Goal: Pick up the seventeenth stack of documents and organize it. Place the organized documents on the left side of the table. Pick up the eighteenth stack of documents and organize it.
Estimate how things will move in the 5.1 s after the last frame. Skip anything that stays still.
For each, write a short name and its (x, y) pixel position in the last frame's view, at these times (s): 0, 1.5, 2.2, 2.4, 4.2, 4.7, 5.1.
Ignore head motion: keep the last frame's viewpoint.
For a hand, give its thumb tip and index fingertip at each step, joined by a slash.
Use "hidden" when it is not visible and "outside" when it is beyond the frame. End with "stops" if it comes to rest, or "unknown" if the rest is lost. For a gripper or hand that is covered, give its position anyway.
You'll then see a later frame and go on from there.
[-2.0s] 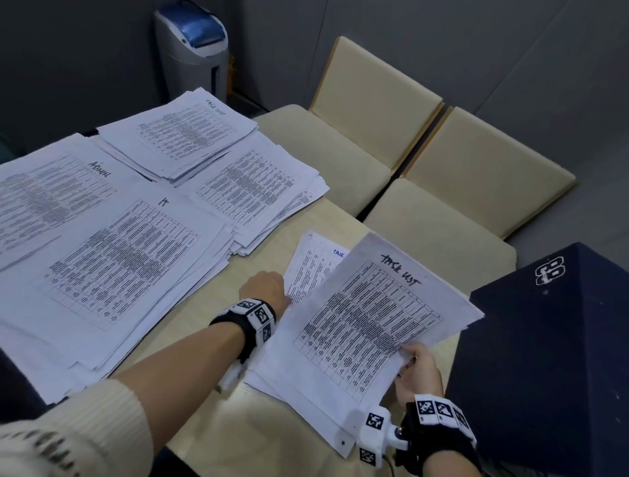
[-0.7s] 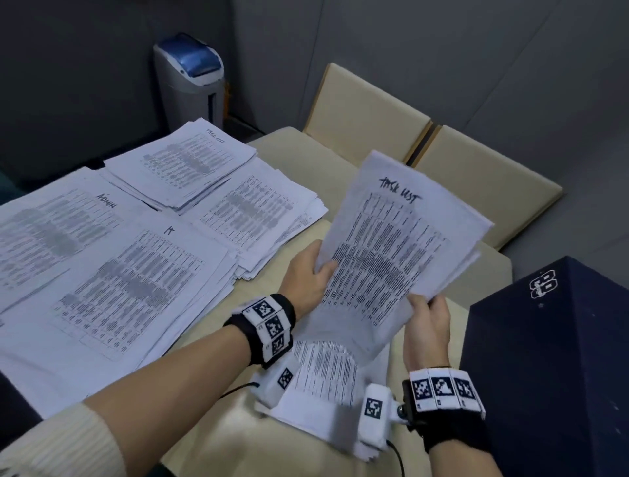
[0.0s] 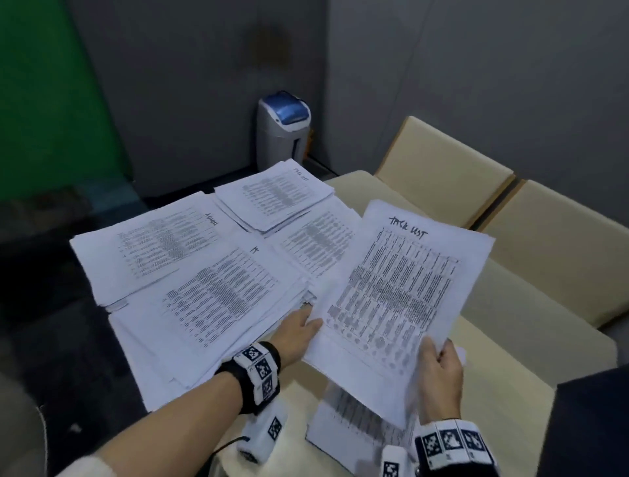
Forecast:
printed sheets headed "TASK LIST": (393, 303) (275, 193) stops
printed sheet headed "I.T": hidden (405, 384) (405, 384) (394, 399) hidden hidden hidden

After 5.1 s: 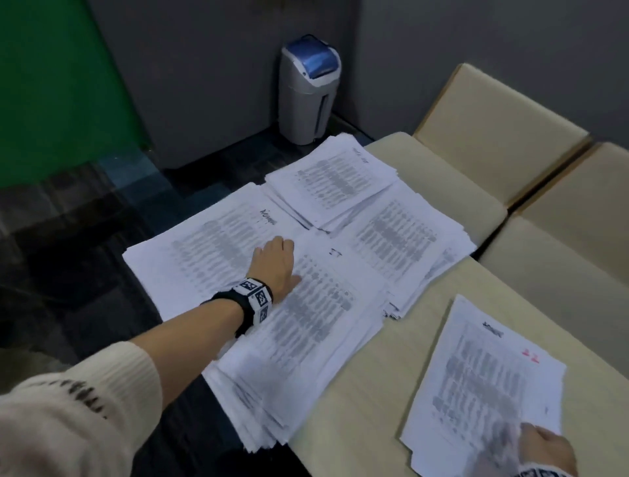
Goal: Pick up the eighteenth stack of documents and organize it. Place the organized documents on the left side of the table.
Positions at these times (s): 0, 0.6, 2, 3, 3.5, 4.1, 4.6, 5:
printed sheets headed "ADMIN" with red 22: (484, 393) (479, 398) (536, 455) (563, 447) outside (483, 289) (237, 239) (225, 241)

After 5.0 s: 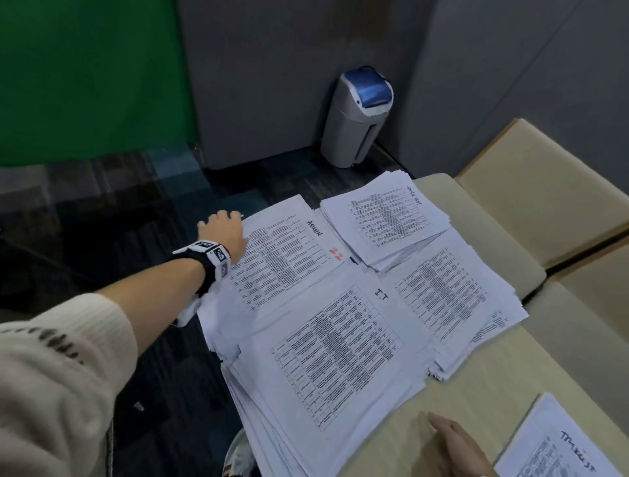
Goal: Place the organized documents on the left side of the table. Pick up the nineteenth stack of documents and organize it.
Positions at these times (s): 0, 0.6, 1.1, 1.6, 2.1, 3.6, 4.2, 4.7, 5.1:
printed sheets headed "TASKLIST": (550, 454) (550, 454) outside outside outside outside outside outside outside
left hand: (245, 238)/(234, 223) (471, 353)/(463, 337) (513, 474)/(495, 452) (503, 473)/(491, 461) (503, 468)/(503, 466) (534, 476)/(520, 449) outside outside/(484, 471) (491, 439)/(477, 436)
right hand: (427, 415)/(425, 420) outside outside outside outside outside outside outside outside

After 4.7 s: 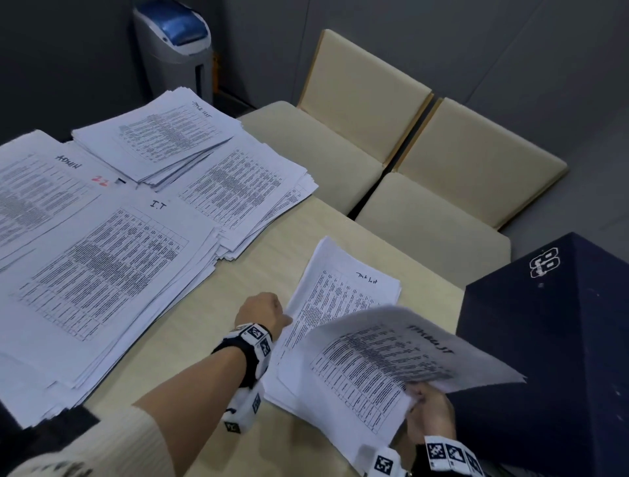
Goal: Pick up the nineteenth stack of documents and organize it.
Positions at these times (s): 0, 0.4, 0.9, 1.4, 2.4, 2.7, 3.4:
printed sheets headed "TASKLIST": (378, 374) (373, 353) (359, 343) (359, 351) (376, 333) (367, 352) (402, 254)
bunch of printed sheets headed "IT": hidden hidden hidden hidden (309, 272) (315, 287) (341, 292)
left hand: (288, 316)/(276, 315) (271, 286)/(262, 290) (271, 279)/(264, 287) (278, 285)/(267, 297) (271, 269)/(283, 266) (276, 277)/(295, 271) (346, 261)/(336, 250)
right hand: (410, 390)/(407, 387) (400, 373)/(405, 368) (385, 363)/(386, 361) (381, 372)/(380, 371) (395, 360)/(398, 357) (400, 364)/(397, 354) (423, 292)/(426, 283)

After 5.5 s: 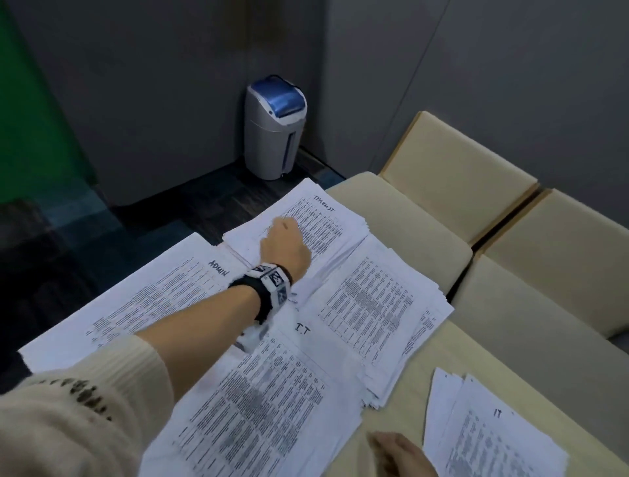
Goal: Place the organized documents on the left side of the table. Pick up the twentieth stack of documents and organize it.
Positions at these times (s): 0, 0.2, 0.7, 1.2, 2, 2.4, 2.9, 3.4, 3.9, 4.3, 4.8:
bunch of printed sheets headed "IT": (486, 447) (486, 447) outside outside outside outside outside outside outside outside outside

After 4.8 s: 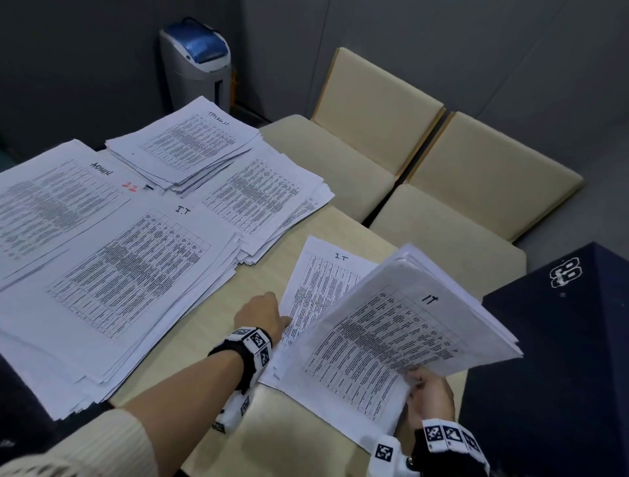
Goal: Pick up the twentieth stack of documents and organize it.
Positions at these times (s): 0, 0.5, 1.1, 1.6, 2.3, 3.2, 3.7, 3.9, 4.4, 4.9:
bunch of printed sheets headed "IT": (378, 354) (366, 360) (376, 353) (363, 355) (364, 355) (362, 362) (383, 363) (375, 360) (358, 356) (352, 345)
left hand: (287, 314)/(271, 310) (289, 291)/(287, 302) (285, 307)/(270, 303) (283, 285)/(276, 299) (280, 312)/(271, 303) (286, 313)/(281, 306) (286, 310)/(288, 308) (268, 297)/(270, 297) (279, 290)/(268, 298) (311, 302)/(305, 287)
right hand: (404, 379)/(411, 372) (400, 376)/(408, 373) (409, 370)/(415, 364) (405, 372)/(403, 365) (400, 376)/(407, 370) (398, 373)/(400, 370) (423, 379)/(421, 379) (412, 376)/(410, 374) (397, 365)/(401, 364) (396, 355)/(407, 356)

